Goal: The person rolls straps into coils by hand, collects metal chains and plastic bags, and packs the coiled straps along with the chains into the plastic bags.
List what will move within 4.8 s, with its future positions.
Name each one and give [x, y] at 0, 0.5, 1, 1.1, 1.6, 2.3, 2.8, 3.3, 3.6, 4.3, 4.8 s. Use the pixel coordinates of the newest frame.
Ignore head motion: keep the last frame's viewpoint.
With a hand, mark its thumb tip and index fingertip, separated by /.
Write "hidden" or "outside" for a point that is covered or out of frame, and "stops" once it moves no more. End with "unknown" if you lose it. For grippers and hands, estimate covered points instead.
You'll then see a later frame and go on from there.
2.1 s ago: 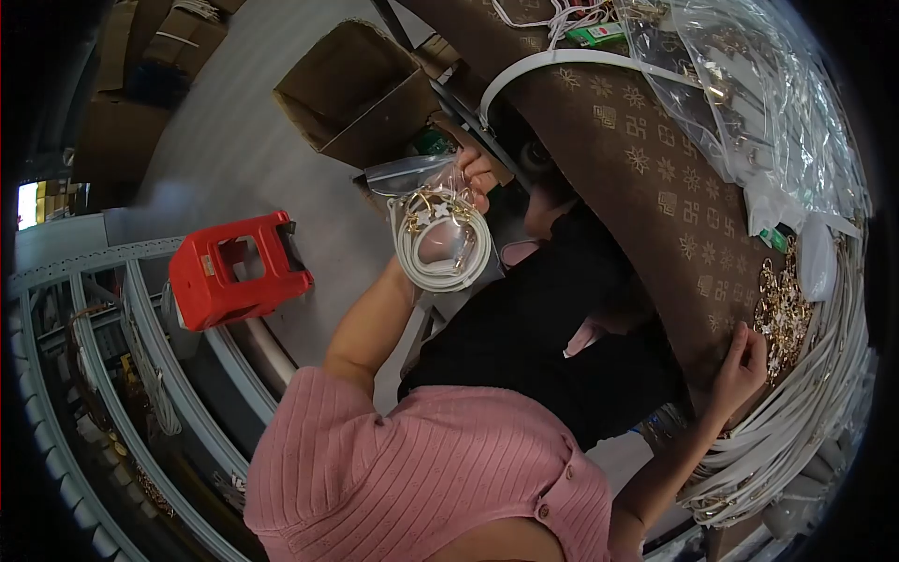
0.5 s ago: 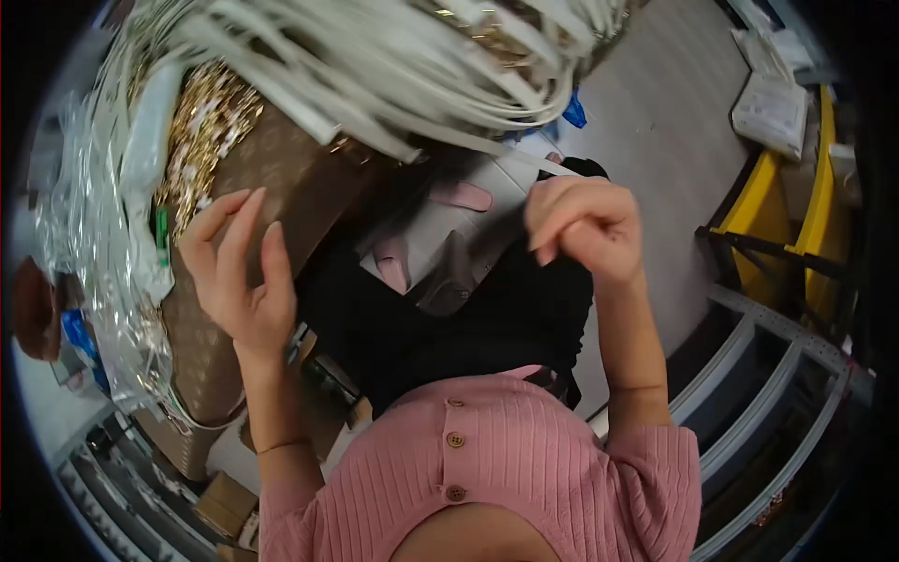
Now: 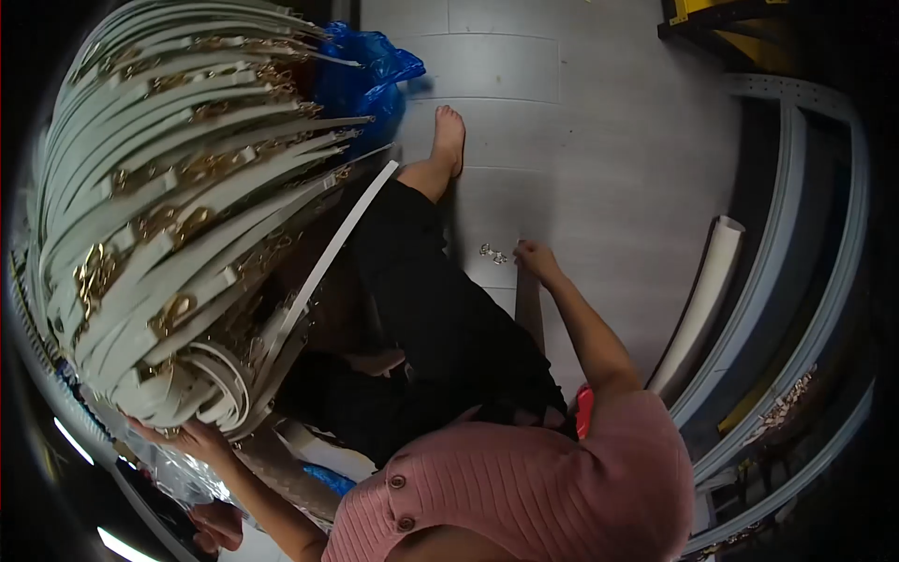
gold charm chain: [493, 254] [493, 254] [481, 245] [483, 236] [491, 182] [302, 487] hidden hidden hidden hidden hidden
green lighter: [243, 472] [243, 472] [243, 472] [243, 472] [243, 472] [243, 472] [243, 472] [243, 472] [246, 471] [239, 458] [234, 448]
left hand: [167, 410]/[125, 413] [444, 124]/[448, 112] [444, 123]/[445, 115] [444, 119]/[445, 112] [229, 336]/[203, 331] [383, 482]/[370, 484] [364, 490]/[352, 492] [367, 470]/[357, 469] [379, 470]/[371, 469] [387, 491]/[378, 490] [393, 465]/[383, 463]
right hand: [514, 248]/[514, 256] [481, 256]/[484, 259] [484, 236]/[488, 236] [485, 228]/[493, 227] [492, 188]/[489, 189] [306, 477]/[298, 476] [258, 492]/[242, 496] [195, 445]/[192, 444] [246, 482]/[239, 481] [259, 488]/[255, 492] [239, 492]/[233, 493]

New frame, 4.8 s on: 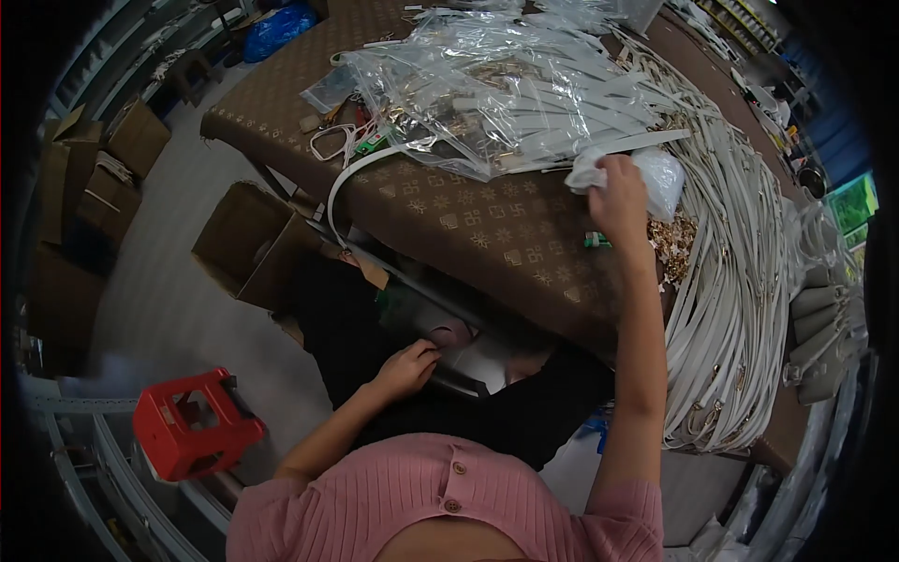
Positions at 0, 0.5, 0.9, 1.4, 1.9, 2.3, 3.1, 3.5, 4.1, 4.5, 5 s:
crumpled white tissue: [590, 170] [583, 212] stops
large clear plastic bag: [485, 98] [485, 98] [485, 98] [503, 80] outside outside [550, 42] stops
long white strap with gold clasps: hidden hidden hidden hidden hidden [748, 287] [603, 284] [677, 392] [577, 376] [509, 357] [579, 339]
left hand: [431, 367]/[437, 356] [437, 371]/[443, 359] [469, 344]/[479, 333] [523, 169]/[532, 139] outside [492, 46]/[477, 30] [603, 246]/[622, 263] [528, 378]/[521, 396] [464, 308]/[472, 304] [485, 322]/[503, 320] [525, 205]/[523, 187]
right hand: [587, 187]/[592, 172] [577, 226]/[580, 195] [722, 242]/[735, 234] [751, 278]/[755, 291] [740, 288]/[738, 299] [740, 286]/[740, 294] [611, 323]/[597, 330] [829, 384]/[823, 392] [656, 501]/[653, 500] [537, 365]/[526, 362] [586, 337]/[571, 348]

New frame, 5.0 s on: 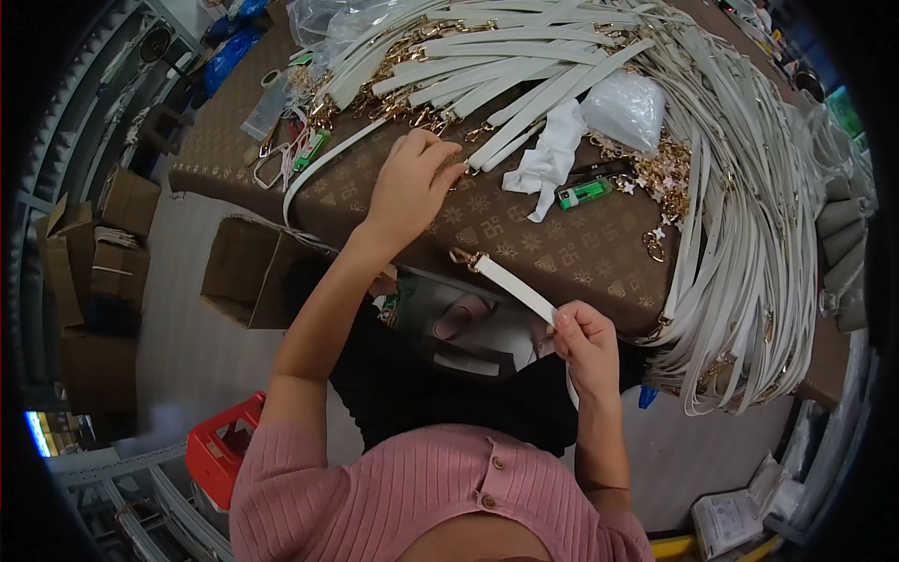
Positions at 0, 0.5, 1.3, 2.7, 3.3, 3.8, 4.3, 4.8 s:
long white strap with gold clasps: [555, 318] [573, 316] [360, 254] [476, 378] [424, 301] [476, 343] [389, 292] [466, 348]
short white strap with gold clasps: [548, 112] [498, 148] [325, 267] [471, 370] [426, 295] [481, 337] [413, 285] [470, 344]
left hand: [462, 176]/[456, 157] [433, 183]/[456, 188] [313, 316]/[351, 342] [466, 385]/[449, 386] [350, 268]/[417, 284] [483, 371]/[472, 361] [340, 269]/[374, 285] [491, 405]/[467, 363]
right hand: [562, 315]/[548, 329] [579, 305]/[575, 316] [361, 246]/[362, 226] [496, 378]/[497, 370] [459, 368]/[471, 360] [527, 345]/[537, 347] [514, 363]/[522, 347] [514, 378]/[507, 379]

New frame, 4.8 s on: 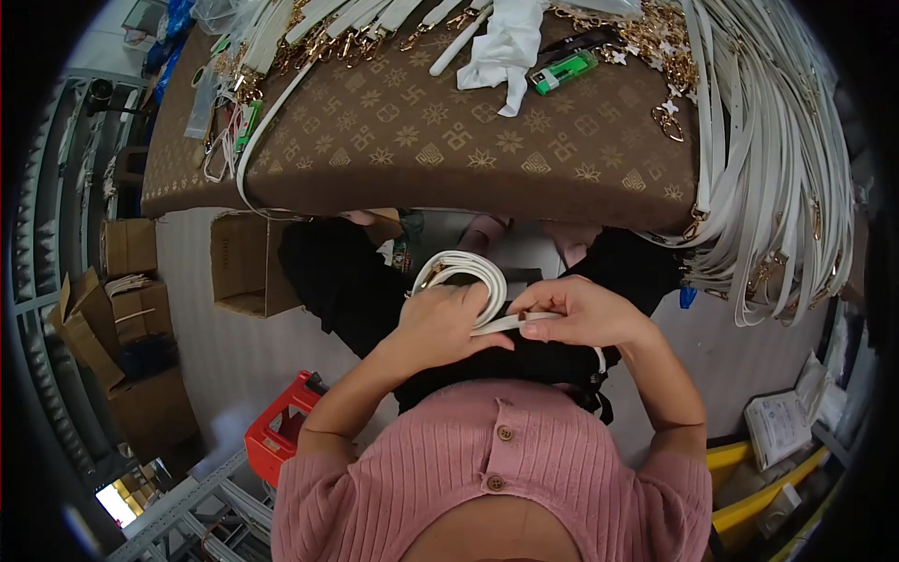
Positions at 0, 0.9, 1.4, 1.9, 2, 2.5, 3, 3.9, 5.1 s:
white bundle of small plastic bags: [597, 6] [597, 6] [597, 6] outside outside outside outside stops
long white strap with gold clasps: [464, 288] [462, 283] [601, 175] [683, 106] [682, 107] [677, 111] [678, 114] [654, 116] [487, 246]
short white strap with gold clasps: [459, 287] [459, 284] [604, 180] [683, 111] [683, 112] [679, 117] [680, 119] [657, 119] [491, 248]
small clear zip bag: hidden hidden hidden hidden hidden outside outside [346, 74] [394, 96]
small clear zip bag: hidden hidden hidden hidden hidden hidden outside [325, 98] [325, 98]
left hand: [508, 349]/[472, 304] [417, 244]/[461, 298] [554, 149]/[573, 149] outside outside outside outside [342, 106]/[338, 96] [410, 166]/[413, 147]
right hand: [526, 316]/[520, 315] [493, 278]/[497, 246] [562, 242]/[641, 135] [647, 145]/[702, 105] [647, 148]/[701, 104] [643, 152]/[699, 104] [636, 155]/[695, 103] [610, 158]/[684, 97] [535, 278]/[516, 181]

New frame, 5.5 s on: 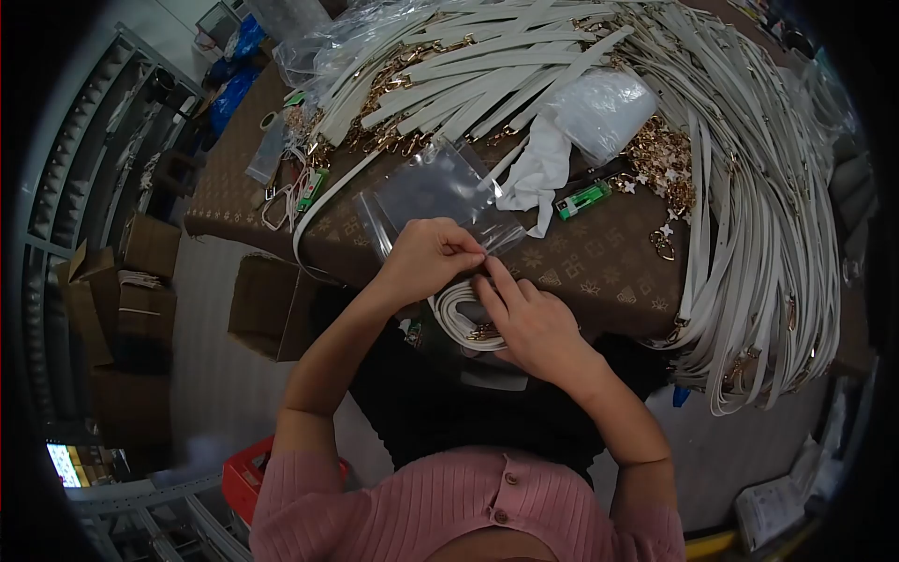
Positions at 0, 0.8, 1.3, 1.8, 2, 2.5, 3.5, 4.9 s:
long white strap with gold clasps: [469, 313] [503, 285] [473, 320] [470, 227] [465, 227] [462, 227] [505, 277] hidden
short white strap with gold clasps: [471, 315] [503, 288] [474, 321] [470, 227] [465, 227] [462, 227] [505, 277] hidden
small clear zip bag: [457, 204] [463, 230] [409, 264] [477, 235] [479, 233] [475, 232] [505, 278] [516, 359]
gold charm chain: hidden hidden hidden [633, 187] [627, 188] [648, 221] [499, 281] hidden
left hand: [476, 260]/[475, 252] [515, 324]/[523, 307] [463, 309]/[462, 284] [483, 258]/[519, 270] [463, 268]/[489, 318] [495, 294]/[494, 282] [447, 282]/[465, 257] [508, 376]/[510, 366]
right hand: [503, 343]/[482, 281] [509, 341]/[549, 271] [481, 352]/[529, 284] [536, 294]/[545, 262] [622, 196]/[628, 185] [669, 178]/[667, 184] [588, 295]/[596, 262] [522, 371]/[527, 368]

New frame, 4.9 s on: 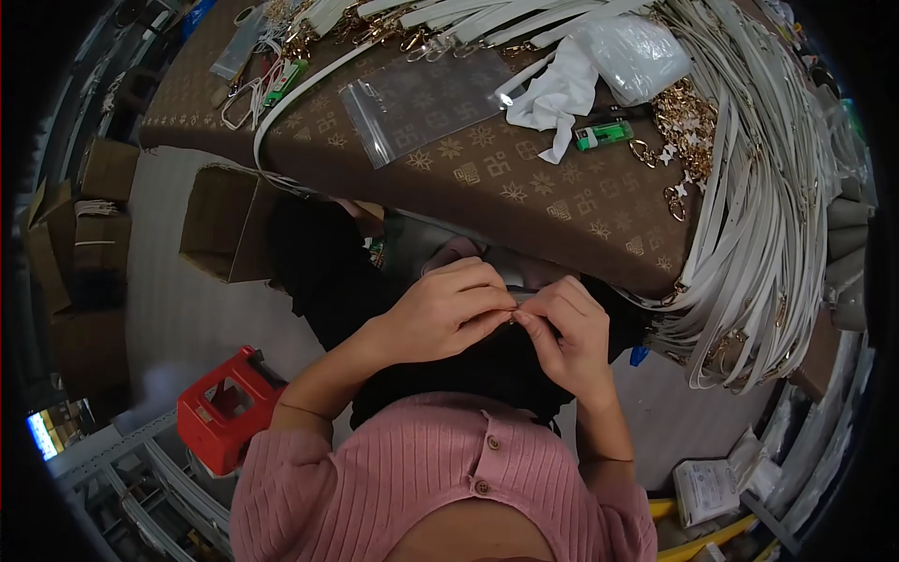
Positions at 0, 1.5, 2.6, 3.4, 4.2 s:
long white strap with gold clasps: hidden hidden [533, 314] [512, 310] [493, 306]
short white strap with gold clasps: hidden hidden [533, 314] [512, 310] [493, 306]
small clear zip bag: [517, 299] [536, 316] [530, 313] [512, 309] [493, 306]
gold charm chain: hidden hidden [535, 316] hidden [502, 309]
left hand: [505, 317]/[509, 307] [518, 327]/[523, 320] [490, 319]/[492, 310] [496, 331]/[478, 320] [466, 291]/[460, 290]
right hand: [522, 314]/[529, 311] [543, 323]/[550, 319] [570, 323]/[583, 318] [523, 330]/[533, 330] [538, 322]/[554, 319]

